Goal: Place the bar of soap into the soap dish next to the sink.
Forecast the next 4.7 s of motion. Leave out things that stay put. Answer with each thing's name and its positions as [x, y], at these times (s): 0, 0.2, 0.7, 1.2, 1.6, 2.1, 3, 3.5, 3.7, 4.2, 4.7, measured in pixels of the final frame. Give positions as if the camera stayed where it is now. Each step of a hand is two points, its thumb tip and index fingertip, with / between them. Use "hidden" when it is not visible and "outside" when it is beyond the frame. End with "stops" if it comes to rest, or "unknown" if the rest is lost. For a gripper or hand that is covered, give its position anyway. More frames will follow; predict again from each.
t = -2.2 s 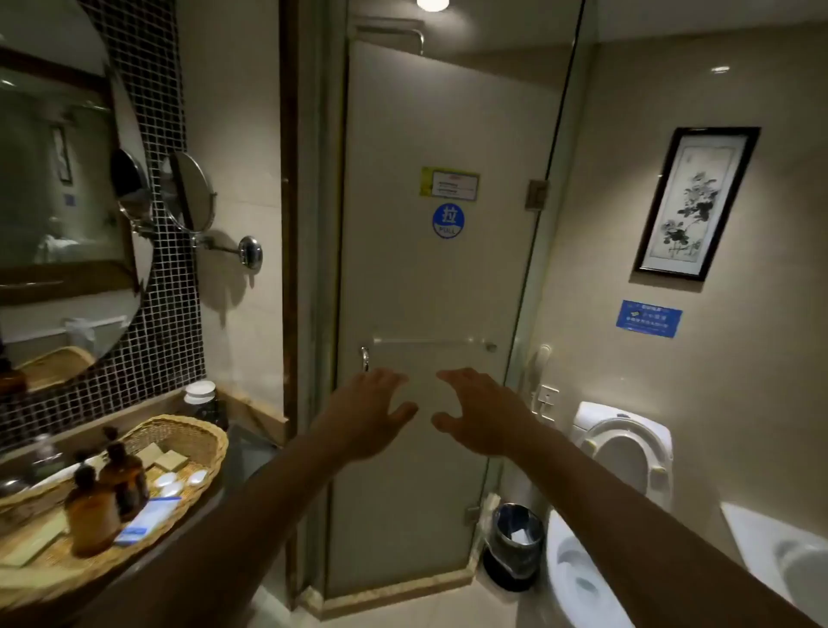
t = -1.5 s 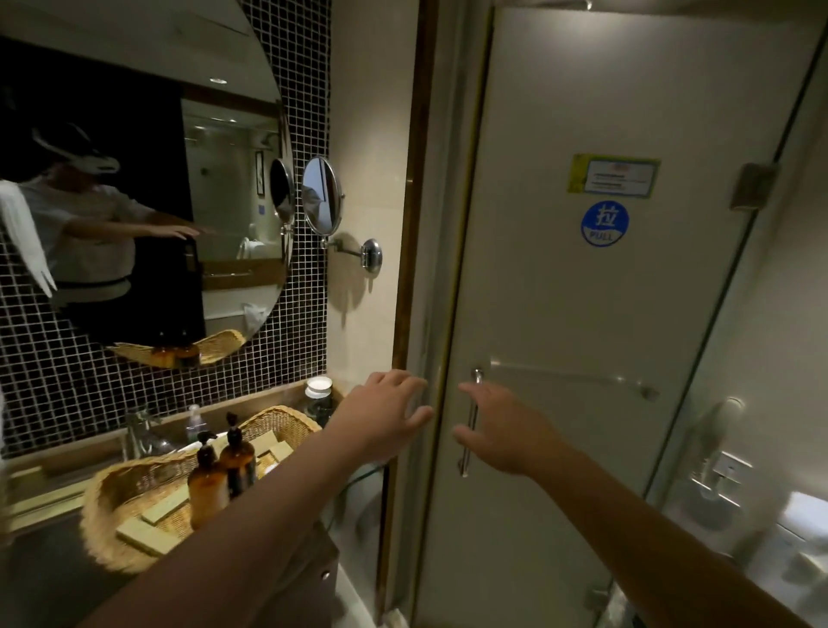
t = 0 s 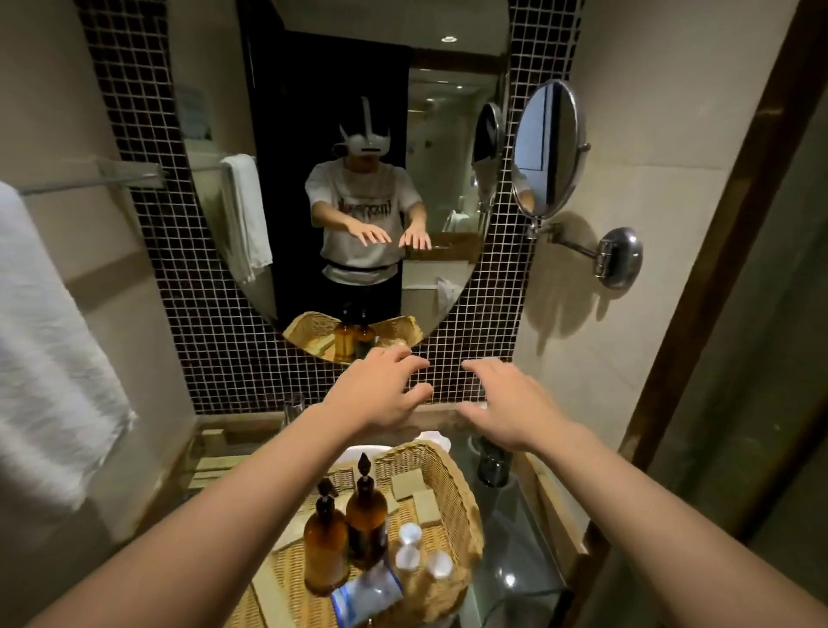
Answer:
small beige box: hidden hidden [364, 475] [364, 475] [364, 475] [365, 478] [346, 442] [303, 406] [282, 398] [228, 403] [216, 419]
small beige box: [409, 483] [409, 483] [409, 483] [409, 483] [409, 483] [393, 472] [362, 450] [333, 398] [310, 387] [253, 380] [240, 398]
left hand: [430, 382]/[428, 353] [407, 362]/[406, 337] [385, 345]/[385, 327] [360, 379]/[360, 364] [353, 430]/[357, 414] [365, 466]/[367, 453] [349, 440]/[352, 432] [304, 394]/[307, 389] [282, 386]/[286, 381] [224, 396]/[233, 391] [215, 414]/[223, 408]
right hand: [455, 398]/[460, 354] [423, 383]/[429, 343] [394, 358]/[398, 329] [366, 393]/[363, 369] [358, 439]/[354, 422] [385, 460]/[380, 454] [362, 449]/[364, 441] [333, 391]/[325, 386] [308, 383]/[307, 364] [257, 387]/[250, 378] [238, 383]/[234, 396]

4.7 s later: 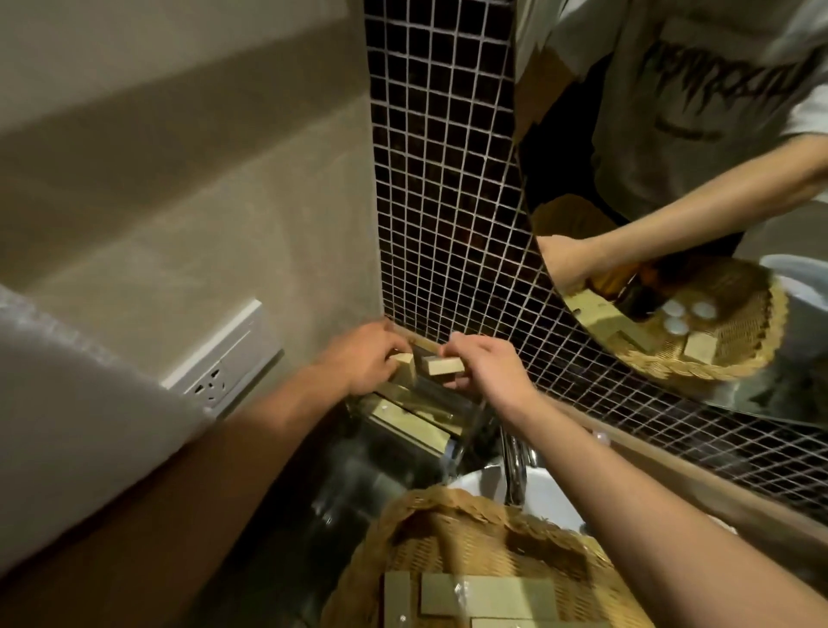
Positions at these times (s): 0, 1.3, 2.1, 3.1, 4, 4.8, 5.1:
small beige box: [444, 370] [441, 361] [427, 360] [410, 359] hidden hidden hidden
left hand: [403, 359]/[417, 349] [388, 352]/[391, 342] [395, 356]/[401, 340] [397, 363]/[395, 355] [420, 368]/[415, 357] [659, 482]/[638, 429] [708, 570]/[691, 528]
right hand: [448, 343]/[435, 359] [442, 362]/[443, 354] [434, 365]/[435, 352] [423, 368]/[421, 349] [432, 367]/[433, 360] [702, 512]/[694, 464] outside/[722, 601]

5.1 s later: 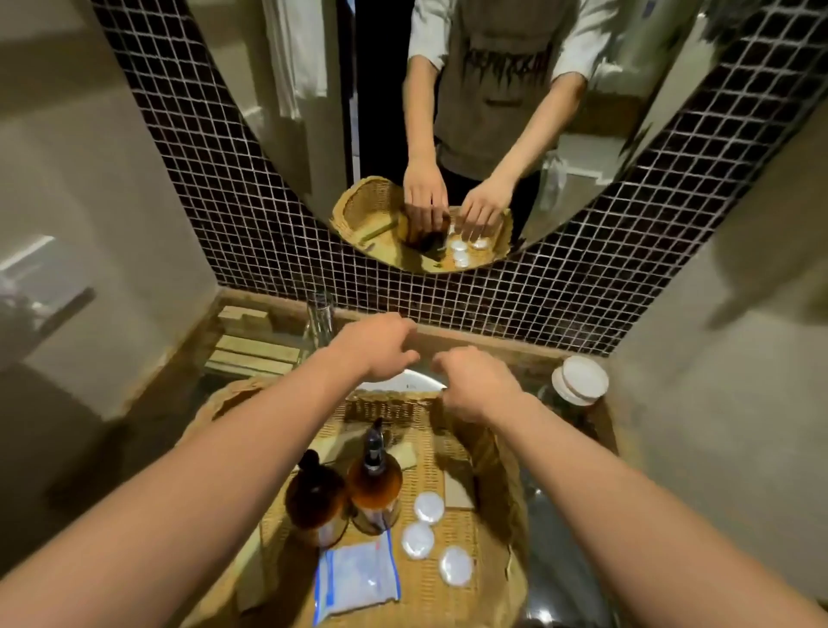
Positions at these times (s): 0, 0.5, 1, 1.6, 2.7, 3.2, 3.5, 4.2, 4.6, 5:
small beige box: [459, 484] hidden hidden [413, 381] [226, 287] [235, 307] [237, 314] hidden hidden hidden
left hand: [417, 352]/[413, 337] [395, 376]/[395, 352] [403, 381]/[401, 360] [379, 346]/[378, 333] [210, 309]/[222, 301] [217, 319]/[228, 311] [229, 332]/[243, 311] [230, 341]/[251, 314] [236, 334]/[250, 316] [246, 316]/[248, 296]
right hand: [446, 390]/[435, 373] [449, 464]/[440, 452] [451, 479]/[444, 454] [422, 369]/[409, 367] [241, 292]/[243, 287] [253, 313]/[251, 302] [257, 318]/[252, 304] [266, 324]/[268, 316] [262, 325]/[267, 316] [262, 320]/[258, 304]

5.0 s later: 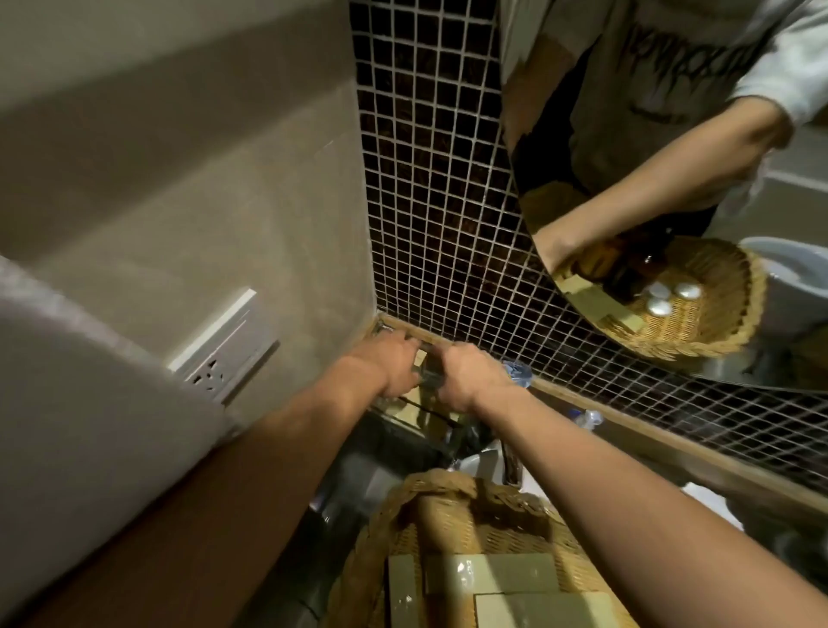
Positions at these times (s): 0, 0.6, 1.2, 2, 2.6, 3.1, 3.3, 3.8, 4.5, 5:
pair of long flat beige boxes: [507, 589] [507, 589] [507, 589] [530, 574] [530, 595] [533, 535] [530, 514] [487, 429] [413, 385] [406, 399]
left hand: [419, 373]/[418, 342] [459, 451]/[452, 401] [470, 565]/[475, 529] [518, 597]/[520, 553] [522, 620]/[521, 569] [525, 570]/[525, 518] [520, 544]/[524, 500] [471, 448]/[477, 407] [398, 392]/[410, 367] [388, 405]/[401, 384]
right hand: [438, 384]/[432, 357] [501, 471]/[490, 441] [531, 566]/[512, 535] [562, 601]/[547, 558] [589, 625]/[558, 585] [566, 579]/[554, 527] [562, 553]/[544, 494] [512, 466]/[508, 417] [433, 404]/[432, 377] [427, 412]/[422, 393]

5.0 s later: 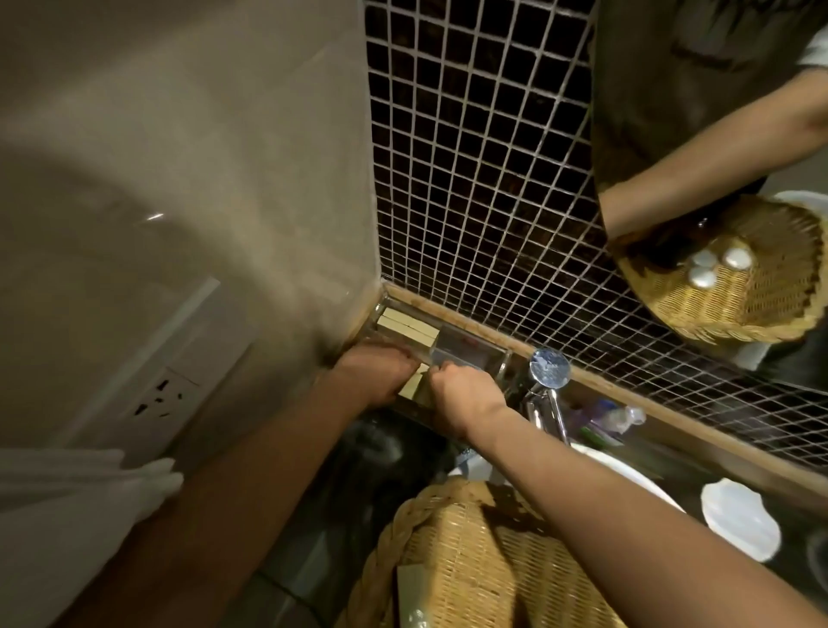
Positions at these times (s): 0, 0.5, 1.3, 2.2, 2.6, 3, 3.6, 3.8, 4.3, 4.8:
pair of long flat beige boxes: [414, 382] [414, 391] [415, 395] stops
long narrow beige box: [413, 598] [413, 598] [413, 598] [413, 598] [413, 598] [413, 598] [411, 613] [430, 612] [430, 586] [422, 522]
left hand: [394, 391]/[408, 366] [410, 402]/[412, 378] [410, 405]/[422, 378] [434, 416]/[431, 375] [454, 517]/[441, 460] [404, 624]/[390, 557] [389, 601]/[381, 554] [399, 592]/[392, 547] [405, 596]/[396, 548] [446, 580]/[451, 538]
right hand: [439, 400]/[432, 377] [434, 415]/[433, 396] [425, 407]/[423, 388] [451, 428]/[432, 379] [466, 542]/[456, 500] [470, 622]/[425, 574] [437, 607]/[390, 584] [439, 602]/[384, 582] [430, 618]/[392, 573] outside/[432, 572]

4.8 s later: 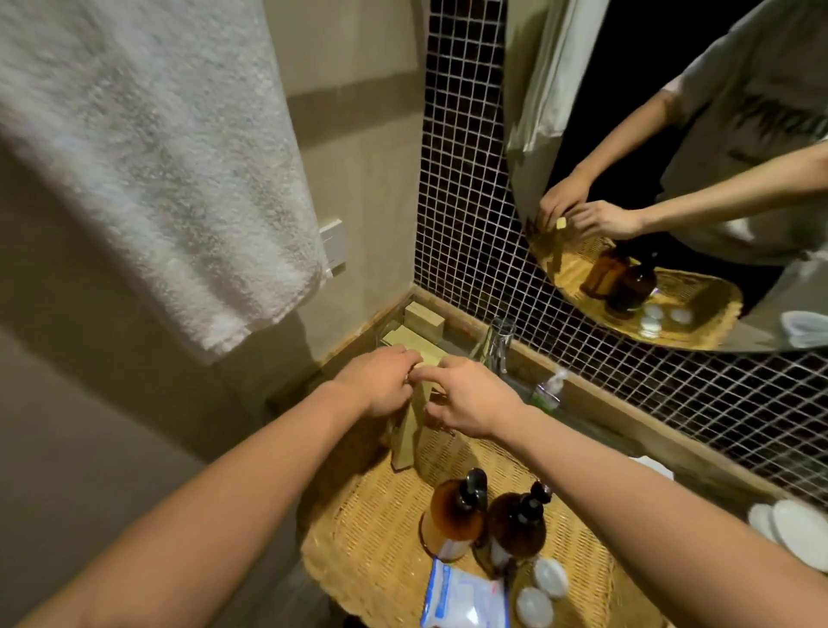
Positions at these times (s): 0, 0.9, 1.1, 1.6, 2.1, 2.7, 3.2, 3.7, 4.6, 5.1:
long narrow beige box: [409, 421] [437, 296] [436, 306] [436, 334] [432, 342] [431, 342] [433, 346] [430, 348] [430, 351] [430, 340]
left hand: [413, 384]/[420, 370] [423, 276]/[425, 274] [423, 287]/[422, 284] [421, 317]/[433, 311] [411, 334]/[425, 323] [413, 332]/[430, 317] [415, 337]/[430, 323] [409, 344]/[422, 335] [421, 354]/[434, 337] [428, 338]/[431, 325]
right hand: [422, 401]/[406, 370] [439, 318]/[448, 286] [441, 326]/[448, 296] [438, 340]/[442, 319] [440, 341]/[442, 326] [445, 336]/[447, 330] [449, 346]/[451, 338] [447, 351]/[443, 340] [442, 363]/[435, 338] [440, 351]/[439, 331]

